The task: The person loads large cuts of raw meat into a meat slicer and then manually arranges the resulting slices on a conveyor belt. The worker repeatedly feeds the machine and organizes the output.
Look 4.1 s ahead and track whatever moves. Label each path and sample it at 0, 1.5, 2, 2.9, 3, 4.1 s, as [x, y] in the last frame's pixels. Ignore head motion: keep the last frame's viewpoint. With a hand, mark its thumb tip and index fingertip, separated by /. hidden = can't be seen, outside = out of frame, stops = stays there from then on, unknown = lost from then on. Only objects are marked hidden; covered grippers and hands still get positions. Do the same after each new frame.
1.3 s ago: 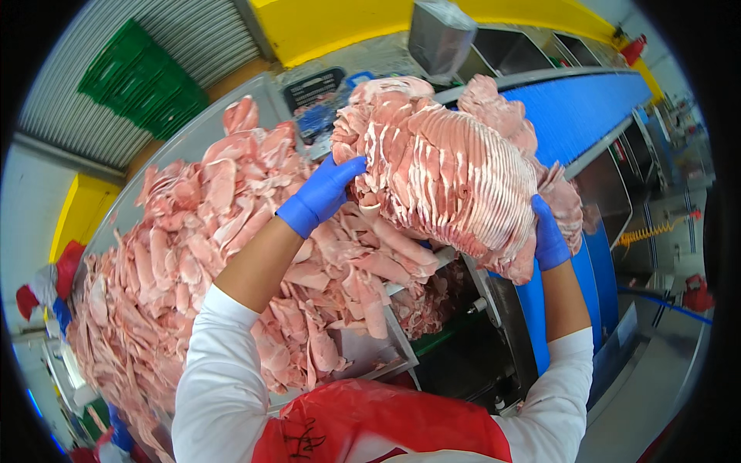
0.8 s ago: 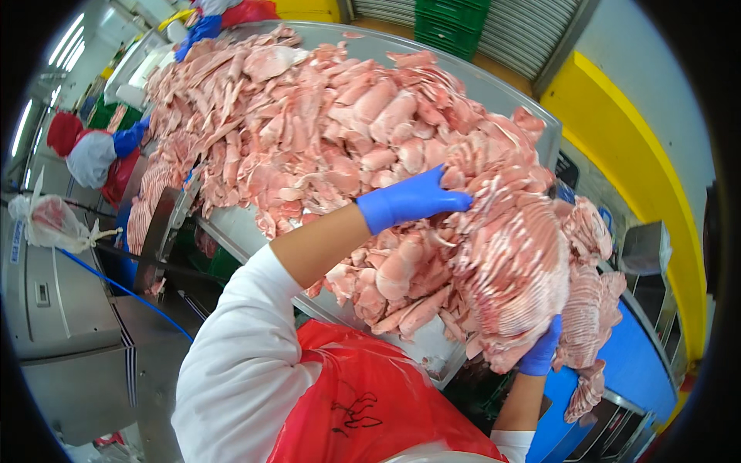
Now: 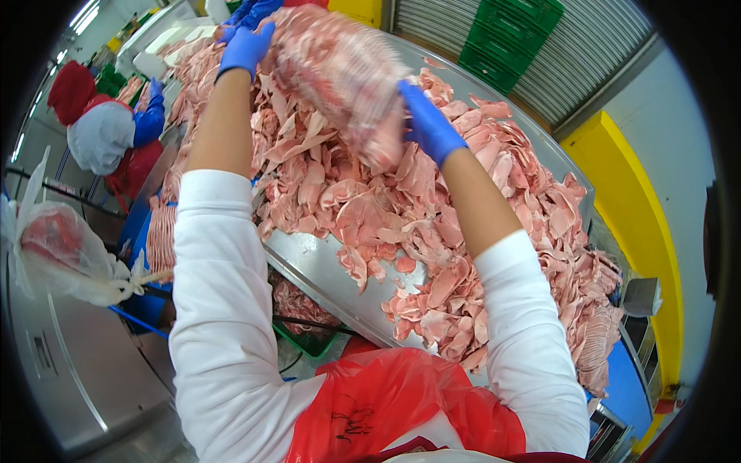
large stack of sliced pork: [336, 81] [313, 75] stops
large stack of sliced pork: [596, 341] [596, 341] [583, 347] [600, 331] [606, 334] [422, 157]
left hand: [276, 25]/[261, 31] [587, 309]/[588, 302] [594, 315]/[580, 312] [594, 348]/[595, 315] [595, 348]/[596, 316] [459, 115]/[442, 72]
right hand: [404, 82]/[396, 92] [602, 380]/[593, 378] [597, 372]/[588, 364] [600, 357]/[601, 347] [605, 354]/[609, 343] [465, 202]/[440, 179]

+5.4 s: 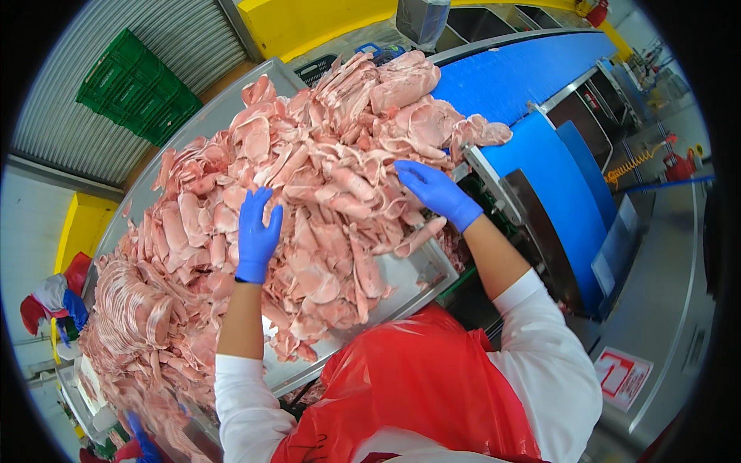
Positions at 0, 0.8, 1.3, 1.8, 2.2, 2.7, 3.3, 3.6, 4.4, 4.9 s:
long bundle of pork slices: [345, 87] [348, 97] [359, 96] [374, 98] [363, 100] [362, 95] [351, 103] [347, 102] [388, 82] [283, 184]
folded clump of pork slices: [405, 81] [408, 85] [410, 68] [426, 66] [414, 88] [415, 110] [441, 89] [387, 113] hidden hidden
left hand: [278, 209]/[269, 192] [326, 84]/[308, 84] [339, 90]/[331, 96] [354, 104]/[340, 93] [351, 101]/[335, 93] [359, 98]/[329, 97] [339, 94]/[328, 103] [328, 100]/[317, 110] [366, 90]/[333, 77] [250, 234]/[224, 218]
right hand: [403, 175]/[397, 166] [436, 59]/[442, 67] [419, 64]/[415, 62] [424, 125]/[411, 104] [417, 101]/[413, 87] [420, 123]/[417, 96] [447, 88]/[437, 89] [404, 111]/[396, 111] [402, 106]/[388, 107] [307, 201]/[301, 202]

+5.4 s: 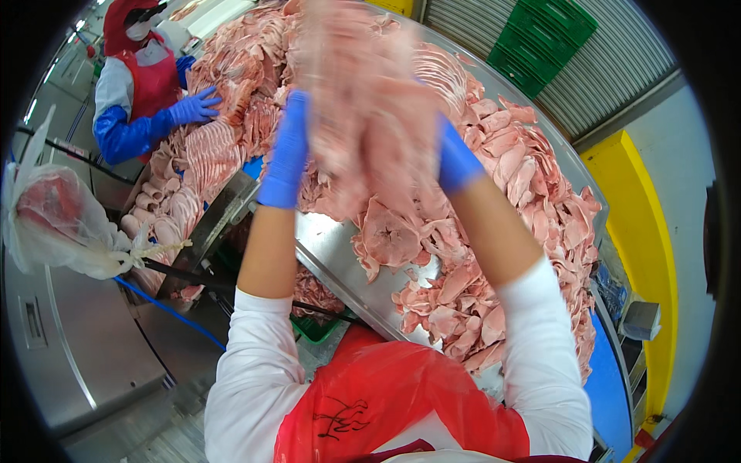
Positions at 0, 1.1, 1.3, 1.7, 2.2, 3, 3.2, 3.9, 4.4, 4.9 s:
small bunch of flat pork slices: hidden hidden hidden hidden hidden [595, 352] [580, 339] [588, 331] [598, 341] [589, 332]
left hand: [322, 98]/[311, 76] [402, 166]/[391, 136] [446, 223]/[453, 199] [462, 245]/[477, 228] [460, 254]/[473, 236] [496, 317]/[505, 307] [518, 341]/[526, 332] [574, 313]/[584, 300] [590, 294]/[584, 286] [585, 332]/[587, 314]
right hand: [371, 76]/[360, 67] [472, 301]/[474, 273] [484, 349]/[488, 319] [480, 370]/[484, 344] [482, 379]/[485, 357] [546, 364]/[547, 356] [586, 360]/[584, 360] [575, 336]/[587, 342] [598, 360]/[604, 358] [578, 345]/[572, 343]

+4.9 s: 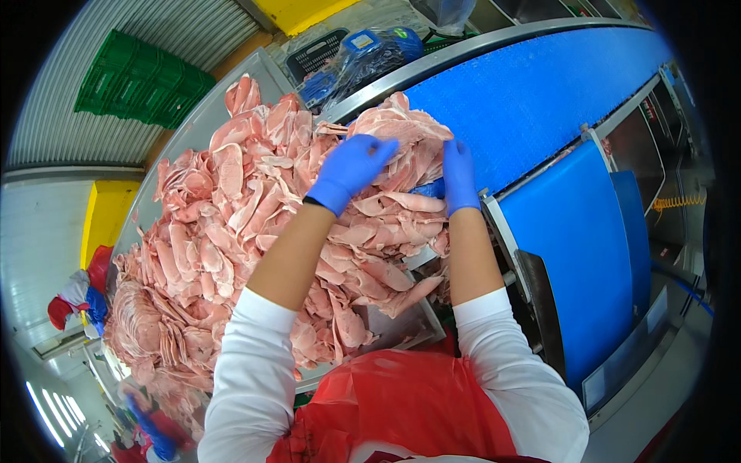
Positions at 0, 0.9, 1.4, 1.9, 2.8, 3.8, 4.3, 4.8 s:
small bunch of flat pork slices: [399, 141] [371, 155] [205, 322] [108, 377] hidden hidden hidden hidden
handful of curled pork slices: hidden hidden hidden hidden hidden [358, 241] [349, 226] [276, 253]
left hand: [396, 151]/[376, 129] [379, 153]/[354, 117] [222, 292]/[226, 267] [117, 379]/[109, 367] [185, 452]/[178, 449] [335, 302]/[304, 279] [343, 247]/[300, 248] [277, 266]/[261, 250]
right hand: [447, 136]/[449, 139] [402, 135]/[383, 124] [208, 321]/[201, 282] [183, 374]/[170, 346] [260, 373]/[261, 343] [409, 184]/[415, 177] [381, 197]/[382, 181] [294, 245]/[301, 226]

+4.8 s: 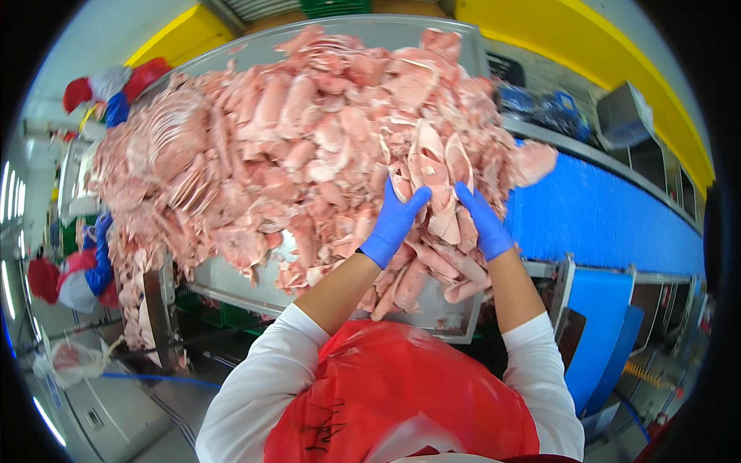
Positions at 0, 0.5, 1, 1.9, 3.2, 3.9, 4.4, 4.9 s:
handful of curled pork slices: [431, 179] [227, 145] [92, 188] hidden hidden hidden hidden hidden
handful of rolled pork slices: hidden hidden hidden [400, 233] [400, 233] [402, 224] [401, 225] [356, 194]
left hand: [425, 190]/[404, 166] [225, 173]/[212, 151] [88, 207]/[101, 186] [355, 263]/[353, 233] [339, 258]/[323, 240] [365, 251]/[341, 225] [393, 248]/[361, 213] [349, 230]/[317, 198]
right hand: [457, 187]/[450, 177] [257, 148]/[267, 134] [83, 191]/[95, 169] [492, 288]/[497, 279] [474, 225]/[479, 213] [461, 225]/[468, 212] [437, 207]/[436, 208] [384, 176]/[376, 173]

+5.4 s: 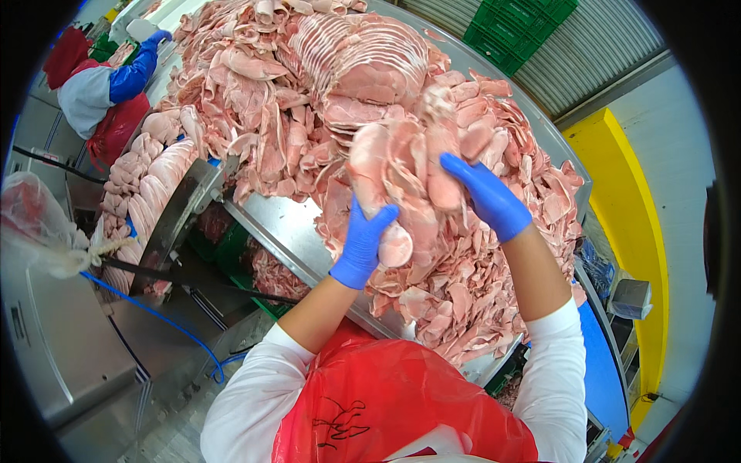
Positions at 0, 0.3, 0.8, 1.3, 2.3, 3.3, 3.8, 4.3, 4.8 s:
handful of rolled pork slices: [405, 174] [341, 63] [326, 33] [340, 10] outside hidden hidden hidden hidden
single flat pork slice: [571, 295] [571, 295] [571, 295] [571, 295] [571, 295] [571, 295] [571, 295] [568, 291] [555, 277]
left hand: [395, 209]/[381, 182] [308, 78]/[314, 69] [342, 38]/[285, 23] [373, 14]/outside outside [392, 327]/[411, 319] [406, 313]/[413, 298] [404, 318]/[407, 285] [403, 319]/[407, 285]
right hand: [445, 158]/[429, 154] [360, 17]/[359, 40] [429, 128]/[441, 102] [502, 281]/[510, 269] [488, 322]/[497, 311] [438, 336]/[463, 314] [567, 292]/[561, 291] [576, 287]/[575, 284] [557, 272]/[562, 264]

